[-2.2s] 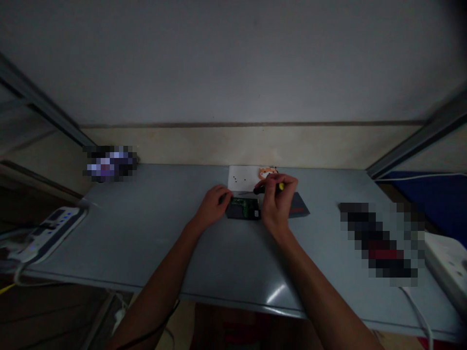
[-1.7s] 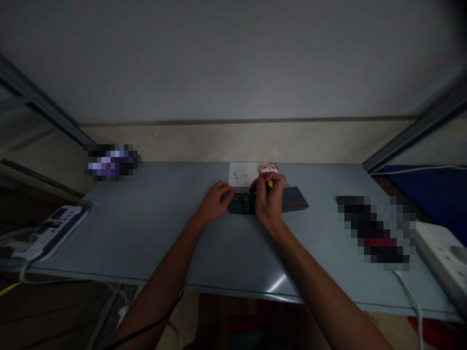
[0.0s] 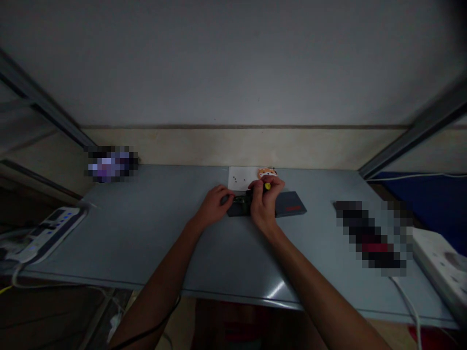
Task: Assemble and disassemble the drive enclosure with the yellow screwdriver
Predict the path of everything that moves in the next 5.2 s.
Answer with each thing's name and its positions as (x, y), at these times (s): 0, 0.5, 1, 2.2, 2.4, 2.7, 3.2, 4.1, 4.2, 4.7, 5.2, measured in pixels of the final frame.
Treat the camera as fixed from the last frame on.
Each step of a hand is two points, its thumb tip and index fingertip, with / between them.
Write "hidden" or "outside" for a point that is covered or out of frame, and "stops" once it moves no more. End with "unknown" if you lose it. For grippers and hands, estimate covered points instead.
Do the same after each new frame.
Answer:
yellow and black screwdriver: (255, 193) (248, 183) (247, 186) (250, 186) (248, 185) (249, 185) (252, 187) (249, 186) (249, 185) (248, 186) (244, 186)
open black drive enclosure with green circuit board: (242, 206) (240, 207) (238, 215) (245, 217) stops
right hand: (259, 182)/(263, 181) (246, 172)/(244, 165) (241, 181)/(246, 161) (247, 176)/(249, 173) (246, 177)/(246, 173) (249, 176)/(249, 173) (252, 175)/(251, 172) (256, 170)/(248, 168) (257, 170)/(248, 168) (249, 174)/(247, 173) (247, 176)/(240, 170)

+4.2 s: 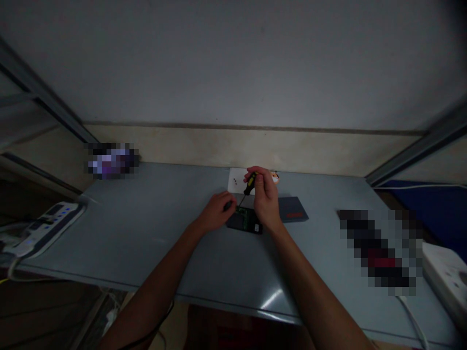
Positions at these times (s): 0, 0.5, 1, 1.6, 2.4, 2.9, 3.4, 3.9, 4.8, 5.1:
right hand: (258, 174)/(248, 172) (249, 177)/(247, 176) (246, 179)/(240, 174) (246, 180)/(242, 177) (247, 178)/(241, 168) (248, 177)/(241, 170) (262, 173)/(253, 181) (266, 171)/(255, 178) (269, 169)/(263, 180) (266, 171)/(262, 179)

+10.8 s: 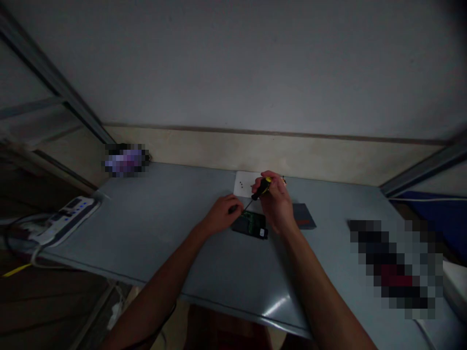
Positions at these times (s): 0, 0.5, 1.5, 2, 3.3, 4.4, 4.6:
right hand: (272, 175)/(263, 174) (270, 178)/(267, 185) (262, 182)/(249, 190) (264, 179)/(255, 184) (270, 180)/(263, 182) (266, 177)/(259, 176) (275, 178)/(266, 175)

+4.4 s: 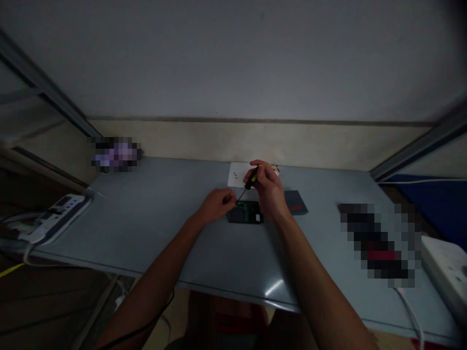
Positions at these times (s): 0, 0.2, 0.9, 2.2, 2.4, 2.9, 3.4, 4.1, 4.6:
right hand: (257, 166)/(251, 165) (266, 165)/(258, 163) (266, 167)/(257, 167) (270, 167)/(260, 170) stops

